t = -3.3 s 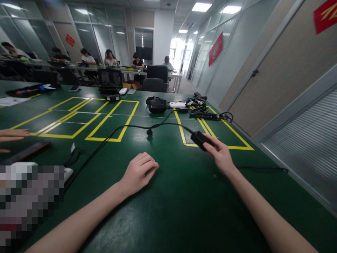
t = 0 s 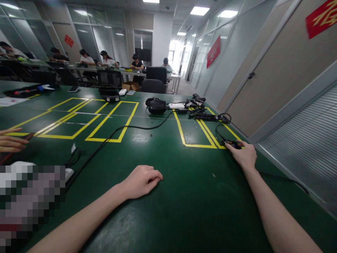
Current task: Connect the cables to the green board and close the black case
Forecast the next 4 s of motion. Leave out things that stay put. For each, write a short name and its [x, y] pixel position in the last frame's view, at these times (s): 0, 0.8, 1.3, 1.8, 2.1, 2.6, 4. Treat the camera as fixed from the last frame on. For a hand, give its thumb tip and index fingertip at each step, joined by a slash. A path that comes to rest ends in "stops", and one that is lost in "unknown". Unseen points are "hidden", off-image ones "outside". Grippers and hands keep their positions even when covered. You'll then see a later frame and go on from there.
green circuit board with black cables: [235, 145] [229, 145] [227, 146] [226, 146] [190, 154] [166, 185] [164, 172]
black case bottom half: hidden hidden hidden hidden [183, 157] [164, 186] [164, 186]
black case lid: hidden hidden hidden [215, 144] [200, 149] [165, 160] [165, 160]
left hand: [158, 178]/[162, 182] [158, 179]/[161, 182] [159, 179]/[162, 182] [158, 179]/[162, 183] [161, 178]/[166, 171] [162, 196]/[164, 177] [156, 171]/[160, 167]
right hand: [227, 143]/[234, 141] [223, 146]/[225, 145] unknown

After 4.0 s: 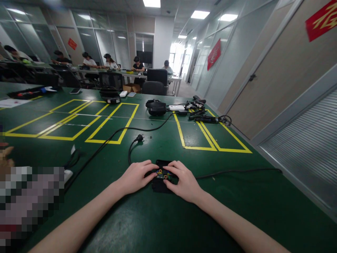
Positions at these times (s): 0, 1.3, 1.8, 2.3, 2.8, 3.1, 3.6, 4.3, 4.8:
green circuit board with black cables: [163, 174] [162, 185] [163, 178] stops
left hand: [155, 173]/[159, 170] [150, 182]/[151, 185] [153, 176]/[155, 177] [153, 176]/[155, 179] [153, 176]/[154, 181] [153, 177]/[152, 183] [157, 178]/[154, 183] [154, 167]/[155, 166] [154, 168]/[155, 169]
right hand: [165, 180]/[161, 170] [174, 181]/[174, 185] [175, 176]/[173, 179] [174, 174]/[176, 181] [173, 178]/[176, 181] [174, 177]/[175, 182] [177, 181]/[177, 186] [172, 170]/[171, 164] [172, 171]/[169, 165]

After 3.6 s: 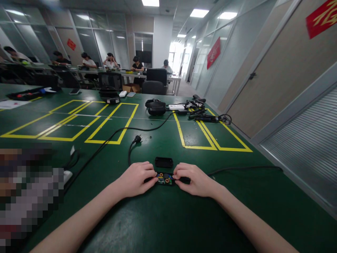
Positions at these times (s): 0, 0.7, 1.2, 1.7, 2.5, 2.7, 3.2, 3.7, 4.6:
black case lid: [164, 162] [164, 165] [164, 168] [164, 170] [165, 179] [165, 177] stops
left hand: [157, 178]/[154, 183] [154, 167]/[155, 166] [154, 168]/[155, 169] [152, 170]/[154, 172] [159, 187]/[163, 177] [159, 185]/[162, 176] [161, 181]/[161, 174] [161, 181]/[165, 171] [163, 170]/[161, 178]
right hand: [177, 181]/[177, 186] [173, 170]/[171, 163] [172, 171]/[169, 165] [172, 174]/[169, 169] [173, 191]/[170, 179] [173, 188]/[169, 176] [168, 182]/[166, 176] [166, 181]/[162, 174] [171, 178]/[159, 172]

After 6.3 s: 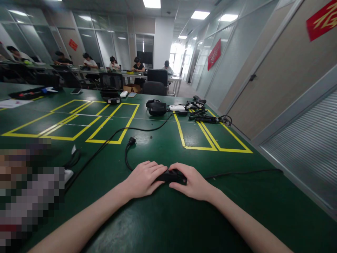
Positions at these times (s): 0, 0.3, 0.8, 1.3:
black case bottom half: [170, 180] [168, 178] [174, 176] [227, 136]
black case lid: [170, 176] [168, 174] [174, 172] [230, 134]
left hand: [164, 181]/[168, 172] [163, 179]/[166, 171] [164, 181]/[171, 168] [164, 188]/[155, 192]
right hand: [170, 180]/[170, 174] [171, 183]/[170, 176] [177, 178]/[181, 173] [230, 137]/[236, 144]

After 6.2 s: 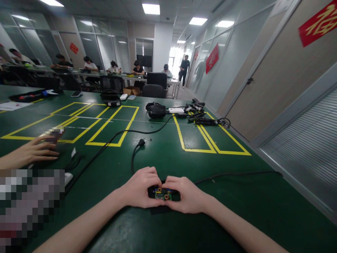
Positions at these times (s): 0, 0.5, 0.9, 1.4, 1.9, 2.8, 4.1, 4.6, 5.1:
green circuit board with black cables: [163, 195] [163, 188] [162, 186] [162, 182] stops
black case bottom half: [160, 209] [160, 209] [160, 209] [160, 209] [160, 209] [160, 209] [164, 187] stops
black case lid: [199, 156] [163, 166] stops
left hand: [165, 202]/[158, 193] [163, 200]/[163, 178] [161, 193]/[161, 180] [155, 179]/[158, 177] [154, 179]/[157, 176] [152, 179]/[151, 183] [154, 180]/[155, 183] [152, 180]/[153, 185] [154, 178]/[154, 184]
right hand: [164, 204]/[161, 198] [164, 195]/[158, 184] [166, 195]/[158, 179] [165, 186]/[161, 176] [166, 185]/[158, 174] [175, 175]/[182, 186] [176, 180]/[174, 183] [176, 183]/[176, 185] [174, 179]/[178, 186]

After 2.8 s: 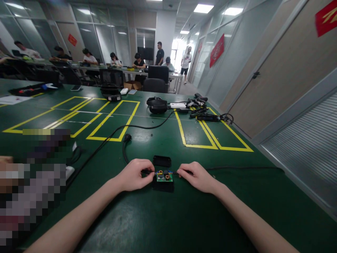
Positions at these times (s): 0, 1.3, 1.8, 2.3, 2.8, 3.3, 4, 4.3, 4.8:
black case lid: [162, 161] [162, 161] [162, 161] [162, 161] [162, 161] [165, 163] [167, 164] [167, 165] [167, 172]
left hand: [152, 173]/[152, 176] [154, 174]/[155, 177] [152, 174]/[153, 178] [154, 172]/[154, 177] [156, 171]/[158, 159] [156, 170]/[158, 168] [153, 167]/[158, 166] [153, 169]/[158, 170] [151, 176]/[160, 174]
right hand: [175, 170]/[182, 180] [176, 174]/[175, 177] [176, 177]/[176, 179] [174, 173]/[179, 180] [174, 170]/[172, 160] [174, 168]/[173, 163] [174, 171]/[172, 167] [175, 170]/[173, 170] [176, 183]/[175, 181]

